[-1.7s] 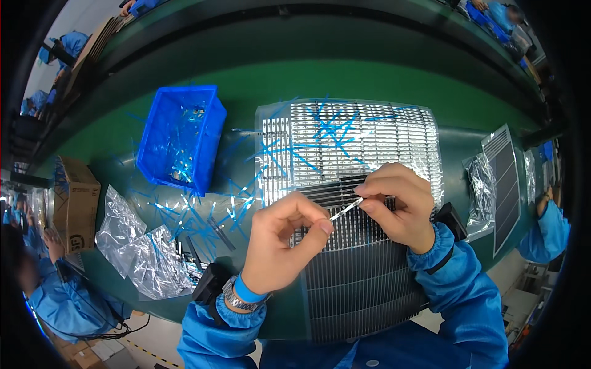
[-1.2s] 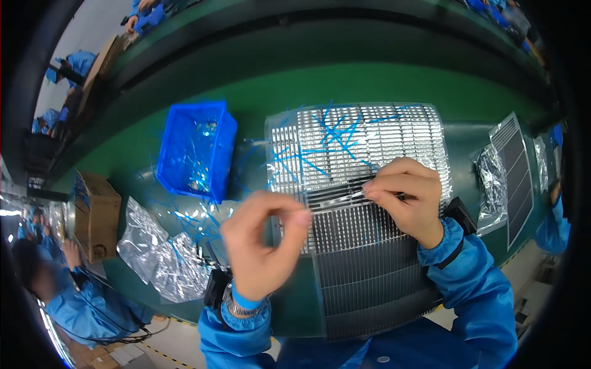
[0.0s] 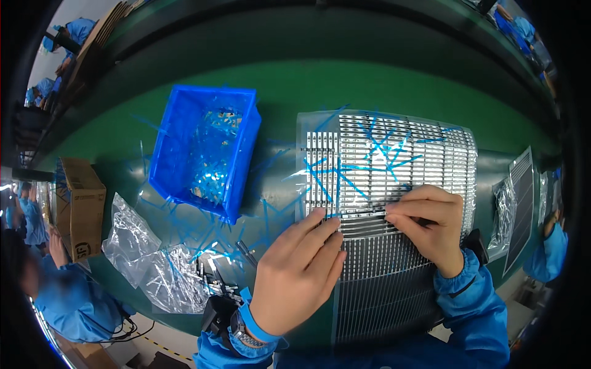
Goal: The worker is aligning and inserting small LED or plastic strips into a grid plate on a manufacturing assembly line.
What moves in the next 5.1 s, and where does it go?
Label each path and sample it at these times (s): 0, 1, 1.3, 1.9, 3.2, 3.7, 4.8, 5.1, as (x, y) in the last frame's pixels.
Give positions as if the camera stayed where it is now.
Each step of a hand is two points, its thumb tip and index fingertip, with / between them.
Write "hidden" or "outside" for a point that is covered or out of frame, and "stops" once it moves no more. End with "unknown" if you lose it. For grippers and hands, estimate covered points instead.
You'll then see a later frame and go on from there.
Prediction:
left hand: (336, 255)/(339, 239) (336, 262)/(337, 241) (334, 260)/(342, 232) (331, 258)/(351, 223) (356, 265)/(364, 222) (351, 264)/(361, 220) (250, 260)/(230, 247) (247, 261)/(233, 255)

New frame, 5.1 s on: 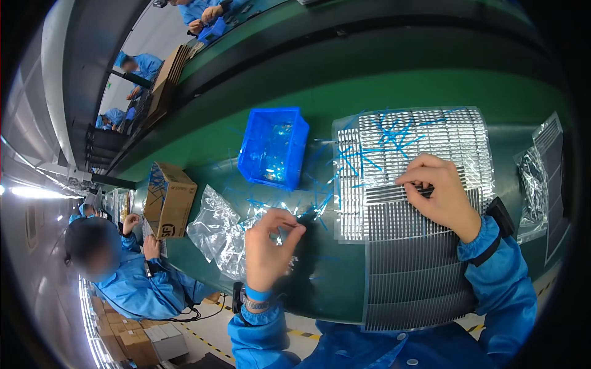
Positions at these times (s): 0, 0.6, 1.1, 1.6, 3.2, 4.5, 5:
thin white LED strip: hidden (404, 207) (399, 210) (401, 211) (406, 225) (408, 183) (400, 187)
left hand: (301, 228)/(291, 222) (395, 210)/(387, 194) (400, 217)/(398, 204) (400, 215)/(397, 211) (398, 229)/(400, 224) (272, 176)/(263, 164) (280, 175)/(253, 145)
right hand: (410, 186)/(402, 181) (407, 209)/(404, 207) (403, 221)/(402, 213) (408, 211)/(407, 203) (409, 212)/(410, 208) (422, 181)/(425, 175) (416, 186)/(418, 179)

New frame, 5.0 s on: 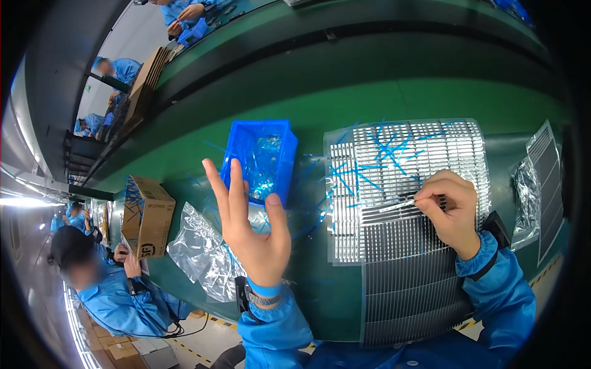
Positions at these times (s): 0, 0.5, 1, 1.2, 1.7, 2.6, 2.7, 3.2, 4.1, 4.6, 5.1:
thin white LED strip: (398, 205) (393, 208) (394, 208) (392, 209) (393, 207) (383, 214) stops
left hand: (268, 196)/(237, 162) (263, 199)/(236, 167) (247, 195)/(241, 196) (245, 193)/(230, 177) (254, 215)/(254, 208) (362, 247)/(360, 231) (361, 249)/(360, 232) (363, 250)/(358, 235) (359, 256)/(364, 228) (358, 250)/(357, 232) (360, 249)/(369, 218)
right hand: (415, 203)/(417, 197) (412, 205)/(414, 199) (412, 206)/(414, 200) (412, 206)/(414, 200) (412, 205)/(415, 200) (407, 215)/(405, 206) (408, 217)/(405, 208) (409, 221)/(408, 210) (410, 223)/(407, 212) (408, 225)/(406, 212) (404, 223)/(403, 210)

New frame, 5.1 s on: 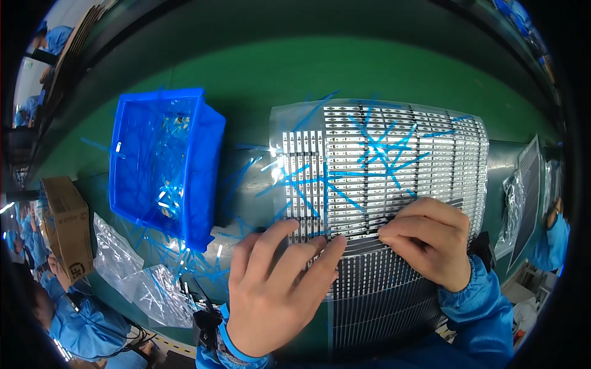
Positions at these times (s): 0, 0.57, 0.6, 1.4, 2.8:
left hand: (325, 277)/(340, 242) (325, 282)/(341, 246) (325, 282)/(341, 245) (333, 278)/(353, 242) (339, 253)/(357, 229)
right hand: (385, 243)/(386, 230) (384, 242)/(386, 231) (384, 242)/(385, 230) (383, 241)/(384, 230) outside

